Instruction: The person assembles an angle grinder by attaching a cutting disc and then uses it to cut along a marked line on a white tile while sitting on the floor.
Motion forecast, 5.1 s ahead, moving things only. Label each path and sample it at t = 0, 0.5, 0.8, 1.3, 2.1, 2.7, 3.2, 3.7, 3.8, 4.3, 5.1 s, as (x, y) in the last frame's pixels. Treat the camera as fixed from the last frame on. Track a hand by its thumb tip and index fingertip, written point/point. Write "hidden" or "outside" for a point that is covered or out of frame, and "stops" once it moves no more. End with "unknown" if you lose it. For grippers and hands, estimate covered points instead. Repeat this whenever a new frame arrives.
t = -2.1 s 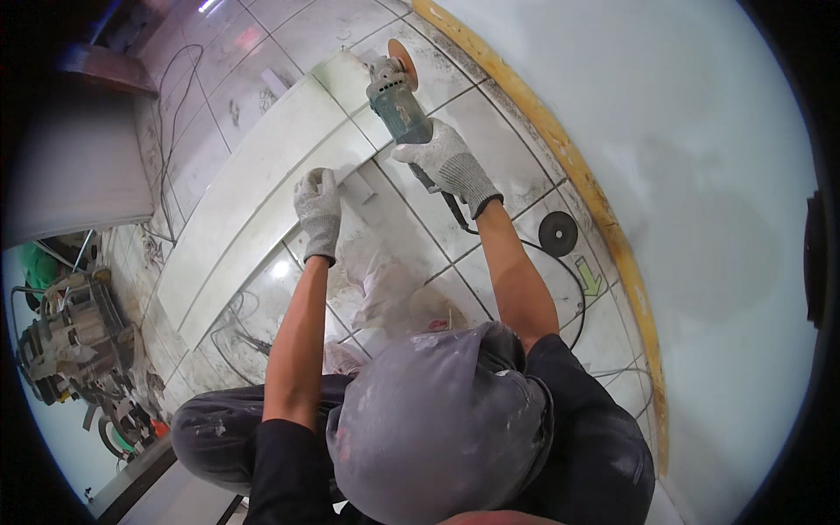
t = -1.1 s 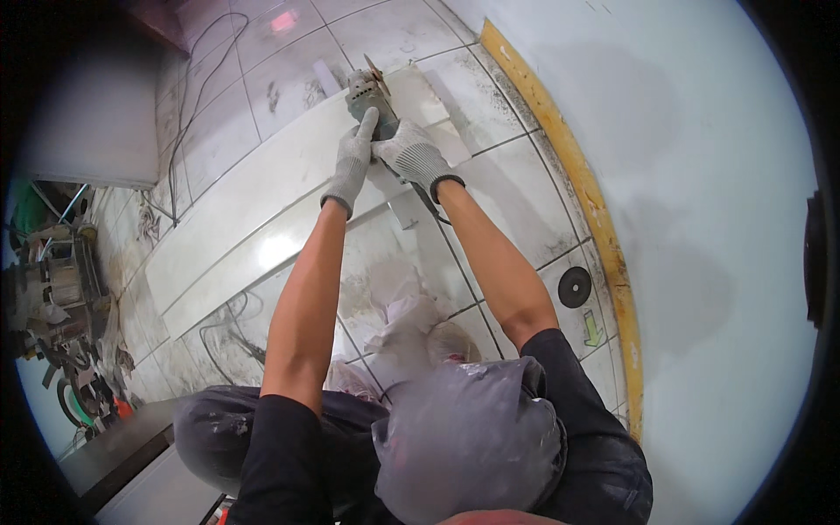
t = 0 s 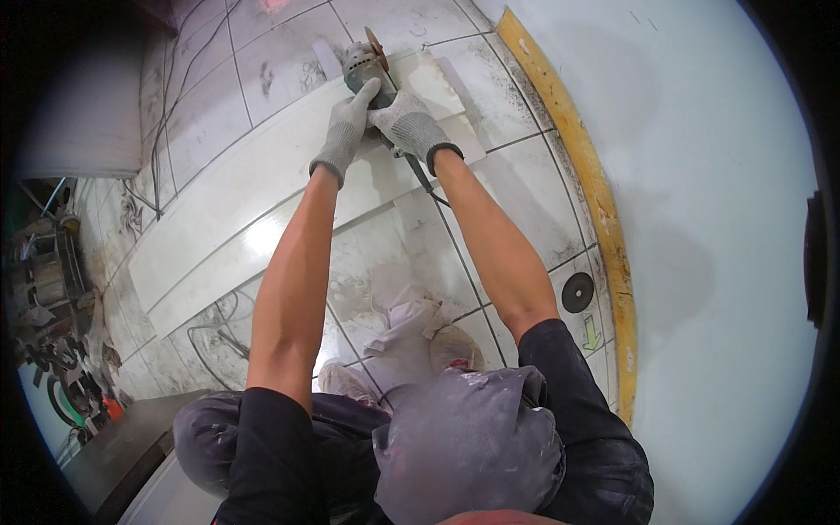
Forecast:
teal angle grinder: (371, 84) (372, 85) (375, 86) (377, 90) (382, 99) (381, 99) (385, 101) (387, 105) stops
left hand: (375, 78)/(382, 103) (377, 79)/(380, 102) (382, 82)/(382, 104) (386, 87)/(385, 110) (394, 99)/(392, 124) (395, 99)/(393, 125) (400, 100)/(395, 123) (403, 107)/(397, 128) (404, 109)/(398, 130) stops
right hand: (364, 117)/(380, 125) (364, 112)/(380, 122) (365, 122)/(380, 118) (369, 119)/(384, 126) (382, 136)/(391, 139) (384, 136)/(396, 139) (381, 141)/(395, 143) (389, 148)/(400, 148) (389, 150)/(400, 149) (392, 151)/(403, 155) (394, 155)/(402, 160)

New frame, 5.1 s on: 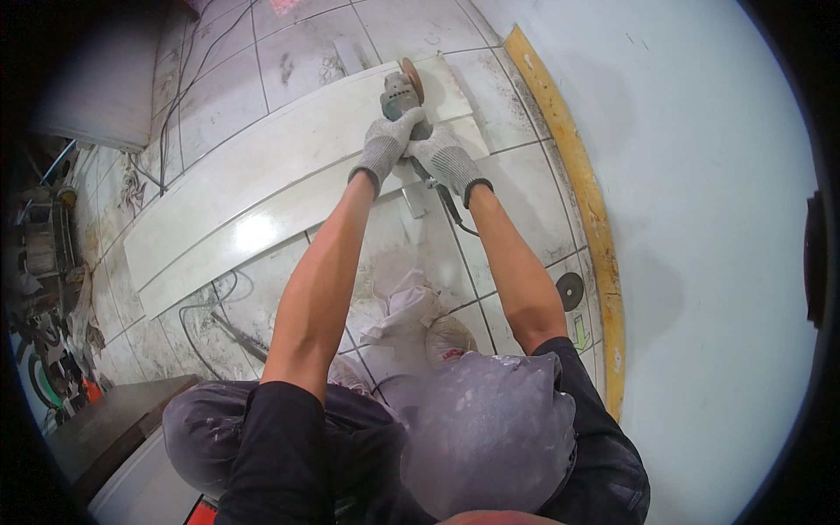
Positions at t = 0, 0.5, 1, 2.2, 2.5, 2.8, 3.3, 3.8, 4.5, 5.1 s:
teal angle grinder: (404, 108) (404, 109) (406, 111) (410, 117) (411, 118) (415, 123) (444, 125) (503, 138) (483, 120) (383, 74)
long white panel: (266, 184) (266, 184) (266, 184) (266, 184) (266, 184) (266, 184) (266, 184) (280, 168) stops
left hand: (421, 112)/(410, 132) (423, 112)/(414, 132) (424, 117)/(413, 134) (428, 123)/(418, 142) (430, 126)/(419, 144) (433, 131)/(420, 148) (451, 134)/(439, 152) (443, 179)/(436, 156) (425, 157)/(414, 158) (379, 68)/(387, 83)
right hand: (406, 148)/(412, 155) (409, 151)/(414, 156) (411, 154)/(416, 156) (412, 162)/(421, 160) (413, 161)/(421, 160) (419, 165)/(428, 167) (440, 162)/(440, 153) (490, 172)/(491, 175) (471, 153)/(470, 159) (376, 97)/(385, 102)

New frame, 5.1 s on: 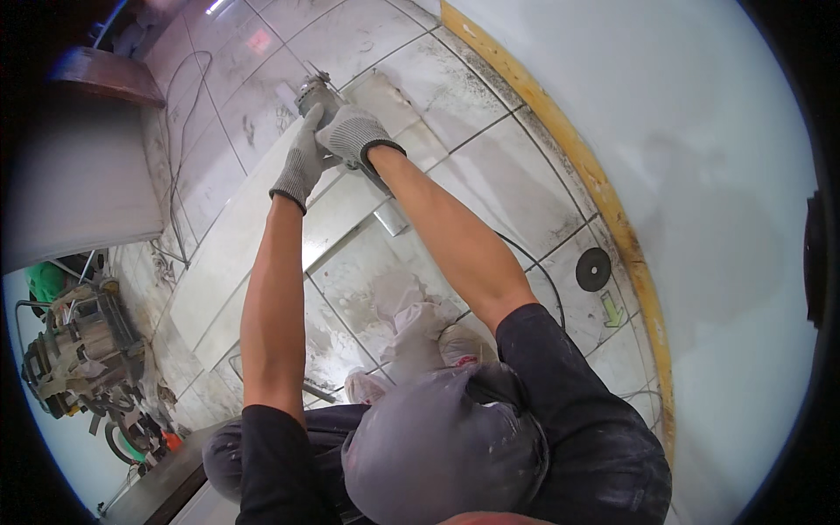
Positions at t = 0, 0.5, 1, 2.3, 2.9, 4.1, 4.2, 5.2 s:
teal angle grinder: (323, 109) (322, 110) (327, 114) (369, 165) (379, 175) (372, 167) (371, 165) (456, 176)
left hand: (316, 106)/(335, 113) (316, 106)/(333, 114) (320, 106)/(336, 118) (371, 166)/(387, 177) (382, 179)/(397, 192) (377, 170)/(390, 187) (376, 169)/(389, 185) (382, 170)/(385, 178)
right hand: (321, 136)/(337, 134) (317, 137)/(333, 134) (322, 136)/(338, 140) (370, 210)/(388, 213) (382, 220)/(404, 226) (371, 211)/(396, 207) (371, 209)/(394, 205) (462, 221)/(488, 198)

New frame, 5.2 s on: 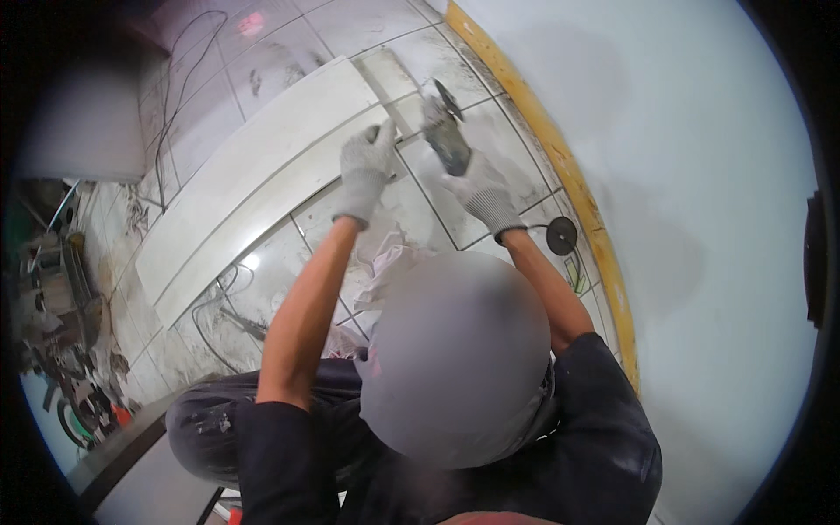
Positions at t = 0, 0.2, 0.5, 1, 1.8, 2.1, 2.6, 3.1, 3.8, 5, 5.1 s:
teal angle grinder: (446, 138) (487, 176) (489, 174) (491, 179) (491, 188) stops
long white panel: (256, 181) (256, 181) (256, 181) (256, 181) (251, 172) (246, 167) (179, 61) hidden hidden hidden hidden
left hand: (388, 117)/(384, 131) (292, 80)/(286, 90) (223, 129)/(213, 130) (234, 210)/(236, 209) (218, 253)/(242, 254) (220, 251)/(229, 249) (162, 274)/(174, 261) (85, 318)/(124, 300) unknown
right hand: (448, 175)/(470, 161) (486, 207)/(511, 180) (489, 205)/(511, 170) (489, 212)/(513, 172) (322, 172)/(319, 175) (313, 169)/(310, 163) (122, 129)/(151, 152) unknown

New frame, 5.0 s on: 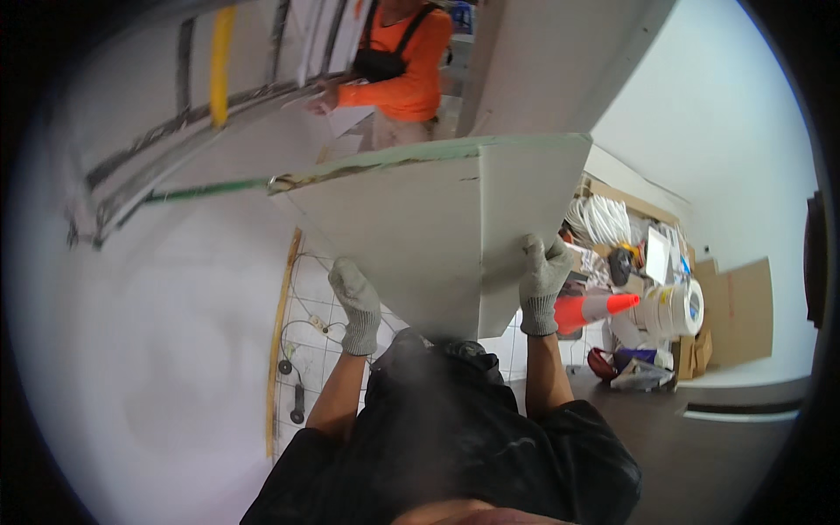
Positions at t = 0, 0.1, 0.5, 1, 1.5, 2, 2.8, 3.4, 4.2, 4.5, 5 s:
long white panel: (440, 236) (463, 226) (543, 213) (597, 213) (648, 211) (649, 182) (553, 192) (416, 107) (287, 99) (277, 105) (277, 114)
left hand: (339, 272)/(344, 266) (361, 250)/(372, 254) (448, 203)/(448, 223) (522, 198)/(507, 216) (563, 205)/(546, 214) (572, 200)/(561, 211) (465, 203)/(468, 213) (315, 93)/(321, 115) (230, 106)/(238, 138) (231, 119)/(237, 143) (235, 129)/(242, 151)
right hand: (527, 237)/(521, 244) (551, 236)/(542, 245) (609, 246)/(589, 257) (631, 241)/(612, 248) (688, 219)/(689, 215) (642, 188)/(659, 165) (588, 205)/(579, 201) (472, 54)/(468, 76) (355, 44)/(354, 62) (338, 53)/(341, 72) (330, 67)/(336, 89)

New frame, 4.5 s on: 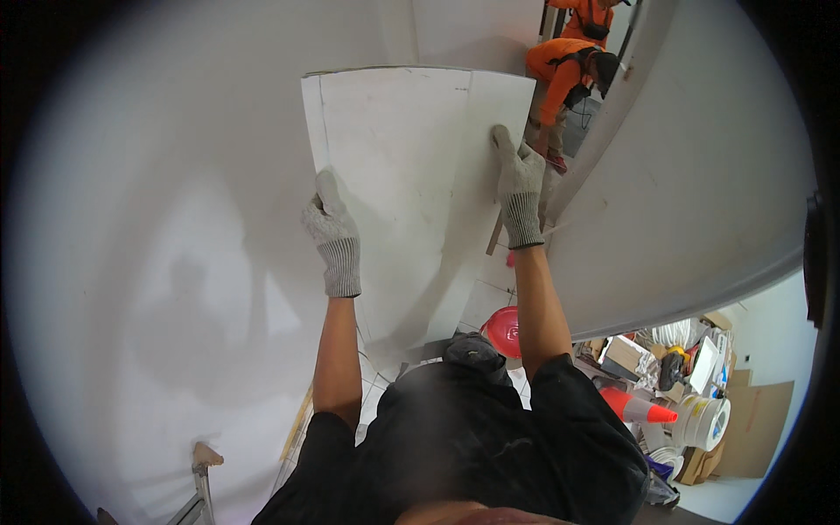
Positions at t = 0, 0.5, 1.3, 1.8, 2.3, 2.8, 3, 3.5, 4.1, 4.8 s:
long white panel: (413, 210) (405, 207) (408, 250) (409, 245) (419, 229) (422, 221) (423, 201) (424, 262) (432, 280) (429, 279)
left hand: (327, 178)/(330, 209) (329, 186)/(333, 211) (358, 196)/(355, 224) (359, 192)/(358, 220) (351, 207)/(350, 211) (349, 214)/(345, 218) (357, 183)/(355, 196) (389, 207)/(387, 220) (392, 230)/(395, 237) (392, 222)/(393, 239)
right hand: (497, 128)/(489, 149) (473, 134)/(473, 164) (485, 201)/(482, 228) (488, 202)/(486, 229) (489, 205)/(487, 220) (493, 205)/(495, 202) (503, 168)/(502, 163) (509, 217)/(498, 219) (509, 230)/(506, 230) (510, 230)/(503, 231)

